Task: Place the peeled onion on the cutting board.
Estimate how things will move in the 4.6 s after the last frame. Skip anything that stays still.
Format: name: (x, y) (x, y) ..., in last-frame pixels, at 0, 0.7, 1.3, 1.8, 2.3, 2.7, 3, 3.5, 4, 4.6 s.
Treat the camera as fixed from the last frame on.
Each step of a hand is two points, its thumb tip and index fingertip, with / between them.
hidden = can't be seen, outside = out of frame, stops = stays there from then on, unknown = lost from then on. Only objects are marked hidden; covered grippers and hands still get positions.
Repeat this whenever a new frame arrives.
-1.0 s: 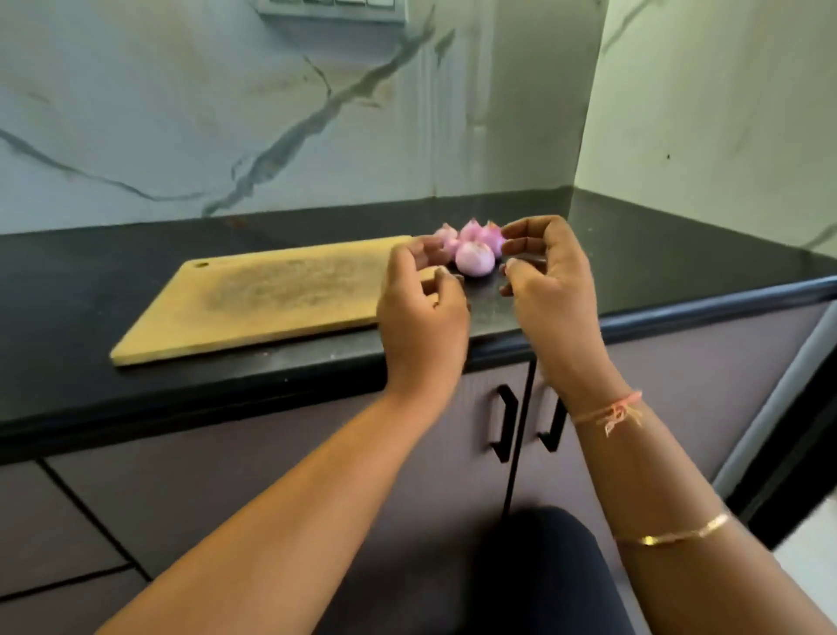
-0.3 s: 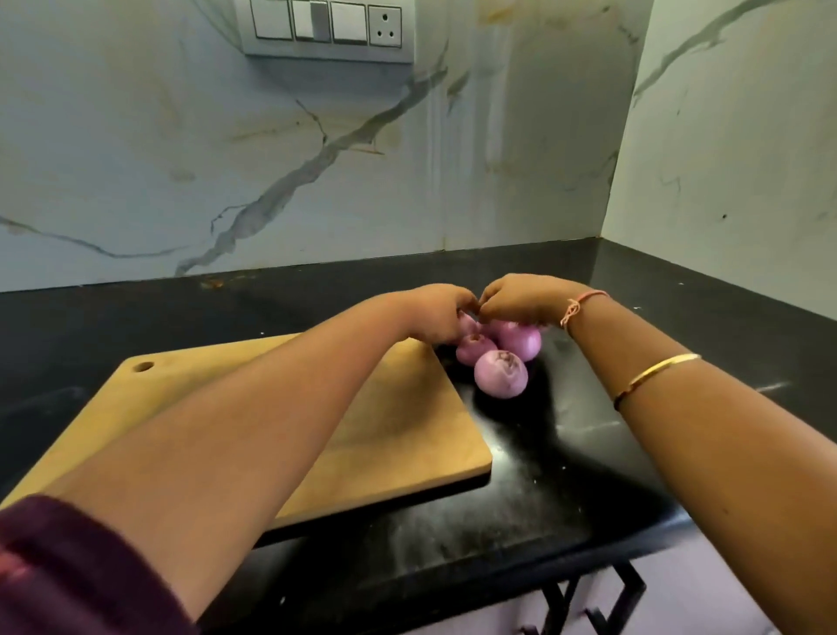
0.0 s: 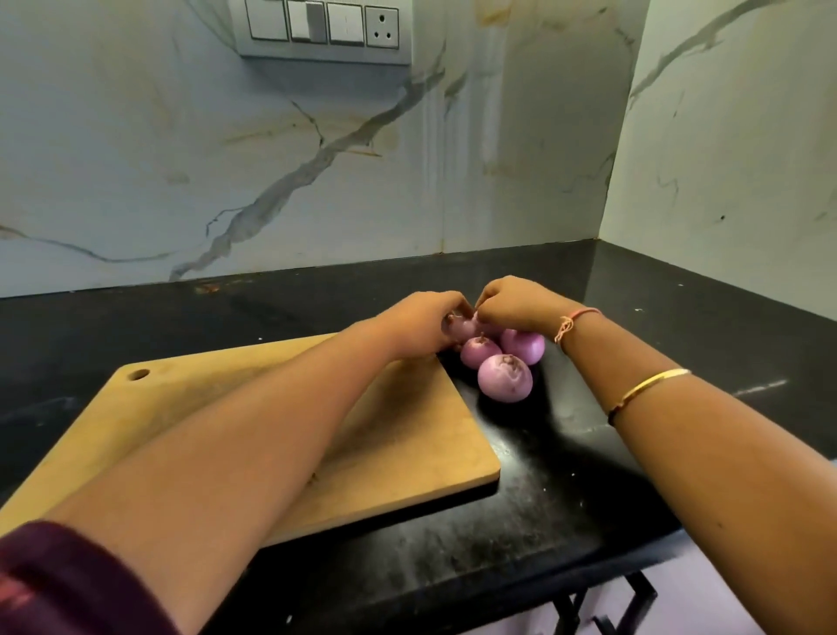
small peeled pink onion: (459, 327) (213, 366) stops
pointed peeled pink onion: (490, 327) (269, 362) (263, 366) stops
squat peeled purple onion: (480, 352) (480, 352) (480, 352) (480, 352) (460, 340) (275, 371) (189, 403) (188, 408) stops
round peeled purple onion: (523, 344) (523, 344) (523, 344) (523, 344) (507, 324) (342, 344) (261, 391) stops
large pale peeled onion: (505, 377) (505, 377) (505, 377) (505, 377) (505, 377) (505, 377) (505, 377) (505, 377) (506, 391) (316, 403)
left hand: (463, 336)/(468, 314) (233, 379)/(231, 349) (269, 343)/(265, 282) (448, 364)/(473, 322) (469, 353)/(470, 318) (309, 387)/(279, 332) (215, 410)/(179, 379) (221, 416)/(183, 357) (150, 369)/(128, 356) (137, 363)/(136, 349)
right hand: (482, 319)/(477, 317) (260, 360)/(263, 350) (307, 312)/(321, 301) (503, 328)/(500, 301) (495, 325)/(501, 301) (321, 343)/(334, 315) (227, 404)/(245, 365) (222, 404)/(253, 341) (461, 361)/(469, 341) (296, 420)/(308, 357)

